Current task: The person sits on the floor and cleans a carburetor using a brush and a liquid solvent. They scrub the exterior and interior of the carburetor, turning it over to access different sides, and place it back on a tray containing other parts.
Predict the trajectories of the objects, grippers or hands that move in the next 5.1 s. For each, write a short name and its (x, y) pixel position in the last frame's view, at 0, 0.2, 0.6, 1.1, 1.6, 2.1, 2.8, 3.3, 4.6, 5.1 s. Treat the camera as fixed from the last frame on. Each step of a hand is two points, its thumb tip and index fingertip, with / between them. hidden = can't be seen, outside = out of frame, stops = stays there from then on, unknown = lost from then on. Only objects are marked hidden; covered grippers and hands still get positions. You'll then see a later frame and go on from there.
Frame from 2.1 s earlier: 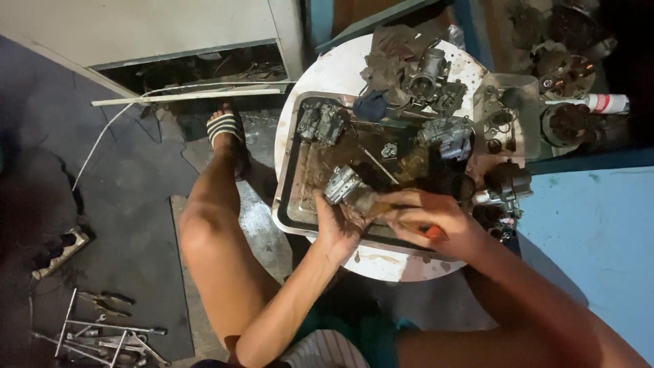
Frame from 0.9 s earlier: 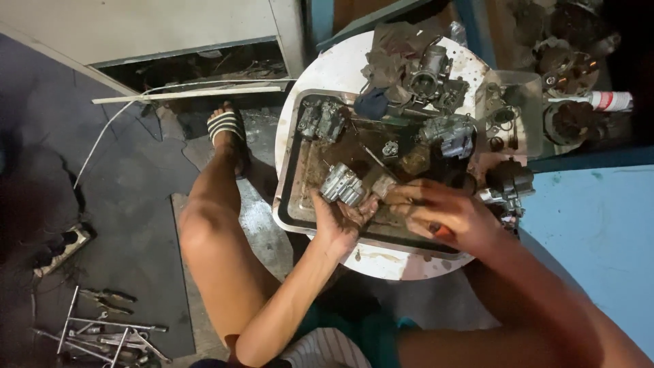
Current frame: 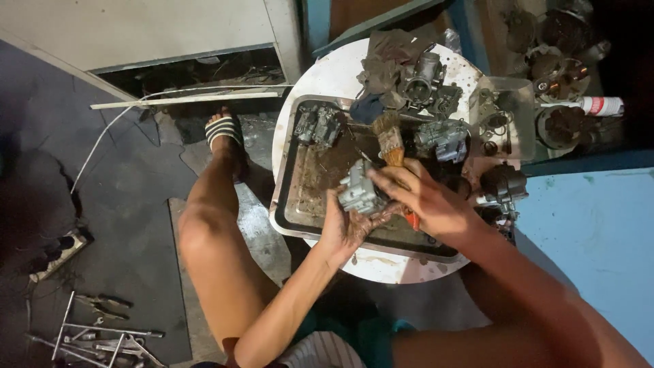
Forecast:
silver carburetor body: (361, 190) (367, 193) (372, 199) (373, 202) (365, 199) (362, 197) (360, 200) (366, 201) (352, 194) (348, 192)
paintbrush with orange-tipped handle: (396, 169) (395, 167) (389, 167) (429, 162) (409, 209) (413, 205) (408, 201) (420, 179) (417, 195) (414, 195)
left hand: (341, 178)/(370, 180) (348, 184)/(371, 184) (359, 180)/(365, 191) (360, 184)/(373, 183) (355, 180)/(361, 176) (351, 179)/(346, 179) (347, 181)/(357, 181) (351, 181)/(363, 180) (337, 177)/(357, 179) (337, 180)/(359, 182)
right hand: (416, 216)/(378, 180) (415, 218)/(372, 197) (403, 211)/(383, 201) (433, 215)/(419, 176) (407, 207)/(408, 195) (409, 224)/(397, 207) (410, 210)/(413, 196) (421, 195)/(420, 181) (419, 204)/(416, 198) (420, 215)/(412, 208)

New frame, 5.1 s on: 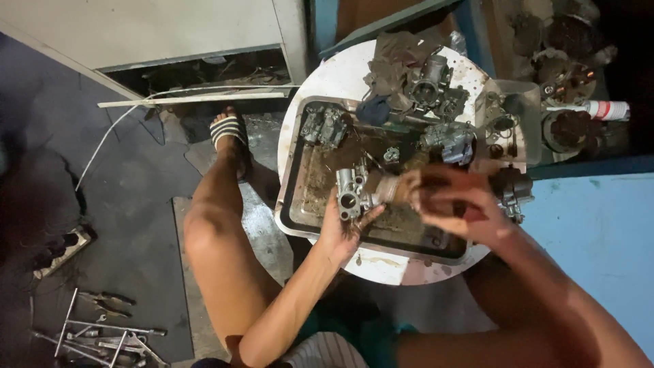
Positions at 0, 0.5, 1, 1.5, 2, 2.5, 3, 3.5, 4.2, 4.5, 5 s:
paintbrush with orange-tipped handle: (421, 197) (413, 208) (421, 203) (415, 205) (406, 213) (419, 202) (417, 198) (438, 172) (427, 187) (426, 190) (424, 192)
left hand: (342, 182)/(364, 184) (338, 179)/(363, 182) (333, 177)/(358, 181) (337, 179)/(354, 184) (338, 177)/(355, 184) (337, 180)/(354, 187) (337, 181)/(355, 190) (337, 179)/(352, 187) (340, 179)/(357, 191) stops
right hand: (426, 217)/(419, 211) (414, 223)/(408, 214) (414, 225)/(407, 211) (404, 216)/(399, 209) (414, 213)/(411, 206) (413, 215)/(413, 211) (406, 206)/(406, 204) (425, 190)/(426, 177) (432, 192)/(436, 183) (417, 195)/(419, 192) (416, 193)/(418, 190)

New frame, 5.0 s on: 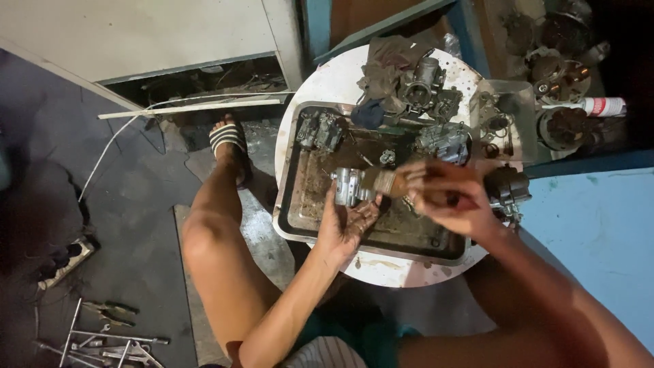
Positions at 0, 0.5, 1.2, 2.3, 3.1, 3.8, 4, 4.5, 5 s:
silver carburetor body: (353, 187) (356, 188) (351, 188) (367, 197) (367, 201) (358, 195) stops
paintbrush with orange-tipped handle: (416, 190) (423, 187) (421, 205) (422, 192) (417, 201) (405, 212) (410, 206) (406, 206) (404, 206)
left hand: (332, 183)/(354, 189) (340, 186)/(359, 191) (333, 183)/(356, 191) (373, 206)/(348, 187) (373, 206)/(364, 200) (338, 178)/(351, 178) stops
right hand: (408, 192)/(410, 188) (413, 191)/(414, 185) (414, 213)/(407, 201) (409, 201)/(412, 190) (442, 192)/(413, 183) (399, 225)/(392, 210) (401, 220)/(398, 207) (399, 230)/(391, 213) (450, 232)/(409, 209)

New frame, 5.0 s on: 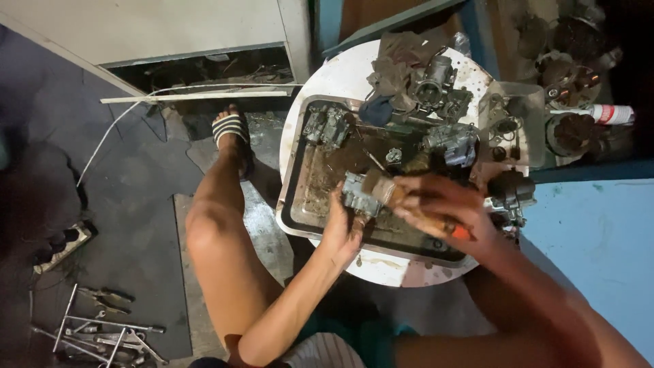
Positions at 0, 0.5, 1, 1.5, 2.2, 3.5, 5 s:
paintbrush with orange-tipped handle: (414, 208) (416, 201) (419, 212) (425, 195) (421, 199) (423, 196) (416, 205)
left hand: (342, 177)/(356, 176) (352, 181)/(368, 183) (355, 181)/(370, 186) (345, 180)/(358, 184) (347, 180)/(362, 182) (340, 182)/(357, 184) (326, 183)/(347, 185)
right hand: (461, 236)/(418, 211) (405, 221)/(398, 203) (404, 214)/(403, 204) (413, 216)/(416, 206) (414, 216)/(403, 196) (403, 202)/(402, 191) (406, 214)/(408, 205)

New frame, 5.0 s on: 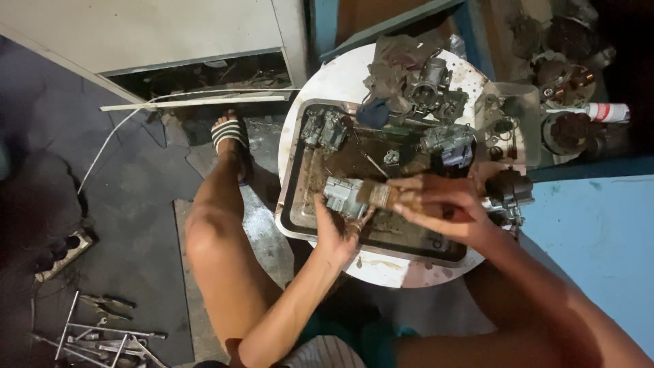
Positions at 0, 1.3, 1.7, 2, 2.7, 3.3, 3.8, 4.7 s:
silver carburetor body: (345, 197) (360, 196) (360, 199) (360, 197) (373, 212) (376, 212) (371, 206) (365, 202)
paintbrush with orange-tipped handle: (411, 203) (413, 200) (412, 202) (413, 197) (407, 201) (414, 196) (425, 202) (399, 222)
left hand: (323, 183)/(344, 185) (337, 174)/(361, 179) (336, 171)/(357, 180) (322, 171)/(346, 175) (341, 189)/(345, 204) (348, 197)/(362, 202) (349, 201)/(360, 207) (363, 199)/(350, 191)
right hand: (401, 212)/(403, 204) (408, 207)/(404, 200) (395, 211)/(390, 196) (406, 213)/(401, 199) (397, 211)/(389, 202) (400, 207)/(395, 196) (399, 219)/(396, 204) (396, 255)/(379, 214)

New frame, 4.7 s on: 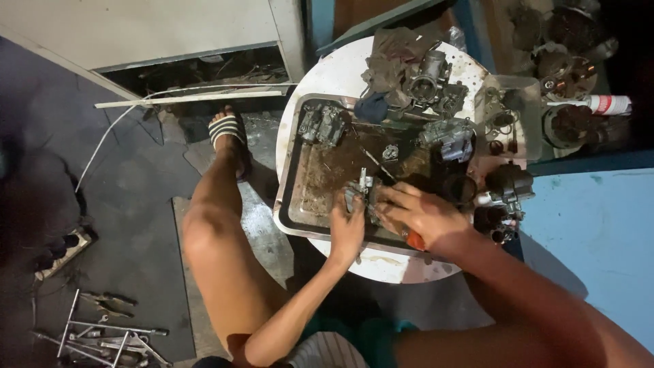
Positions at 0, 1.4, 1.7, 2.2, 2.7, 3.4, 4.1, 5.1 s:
silver carburetor body: (364, 198) (373, 204) (372, 204) (379, 204) (379, 201) (372, 196) (368, 195) (360, 190)
paintbrush with orange-tipped handle: (399, 219) (473, 192) (466, 193) (490, 186) (425, 193) (403, 191) (405, 183) (397, 202)
left hand: (361, 195)/(349, 188) (358, 194)/(340, 202) (350, 197)/(347, 202) (353, 200)/(351, 207) (354, 195)/(359, 198) (353, 190)/(351, 190) (344, 192)/(338, 202) (347, 182)/(335, 188)
right hand: (395, 252)/(378, 210) (471, 199)/(462, 189) (453, 204)/(450, 191) (483, 186)/(479, 177) (414, 190)/(421, 180) (388, 191)/(396, 194) (393, 179)/(403, 182) (379, 195)/(387, 199)

